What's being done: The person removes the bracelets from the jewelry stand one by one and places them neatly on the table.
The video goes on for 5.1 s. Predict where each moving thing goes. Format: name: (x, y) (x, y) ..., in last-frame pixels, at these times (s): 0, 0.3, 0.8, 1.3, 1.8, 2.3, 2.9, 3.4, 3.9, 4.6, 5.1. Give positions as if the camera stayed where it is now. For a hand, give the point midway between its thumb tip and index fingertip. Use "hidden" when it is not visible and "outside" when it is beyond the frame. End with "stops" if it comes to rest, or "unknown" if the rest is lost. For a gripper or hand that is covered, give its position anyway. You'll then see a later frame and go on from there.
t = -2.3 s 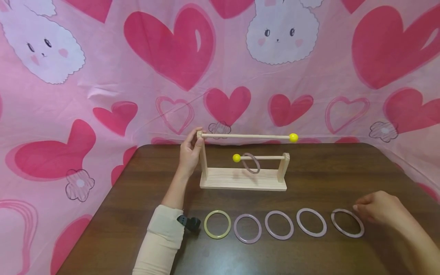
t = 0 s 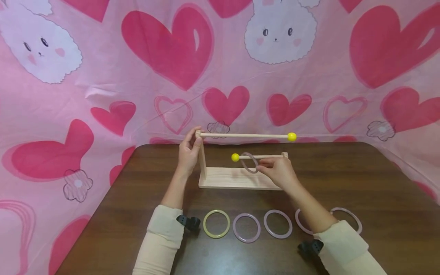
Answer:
translucent mauve bracelet: (250, 163) (249, 162) (249, 163) (248, 163) (246, 162) (245, 161) (241, 160) (238, 159) (235, 162) (237, 165) (250, 166)
right hand: (259, 166) (257, 166) (255, 165) (254, 165) (253, 164) (251, 162) (248, 162) (246, 161) (244, 162) (248, 164) (261, 165)

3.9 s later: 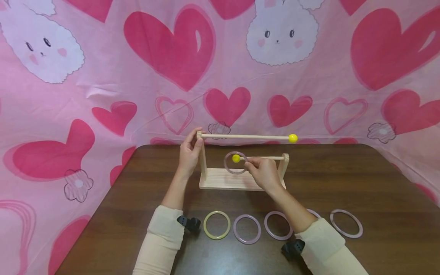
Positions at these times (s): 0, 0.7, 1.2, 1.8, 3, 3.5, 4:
translucent mauve bracelet: (236, 163) (238, 166) (251, 167) (264, 168) (295, 169) (306, 171) (318, 174)
right hand: (245, 163) (249, 165) (262, 166) (276, 167) (310, 168) (323, 169) (333, 174)

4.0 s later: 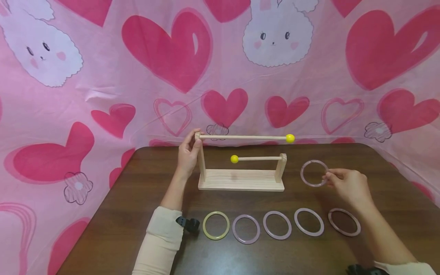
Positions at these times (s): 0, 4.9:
translucent mauve bracelet: (315, 173) (374, 221)
right hand: (330, 173) (396, 198)

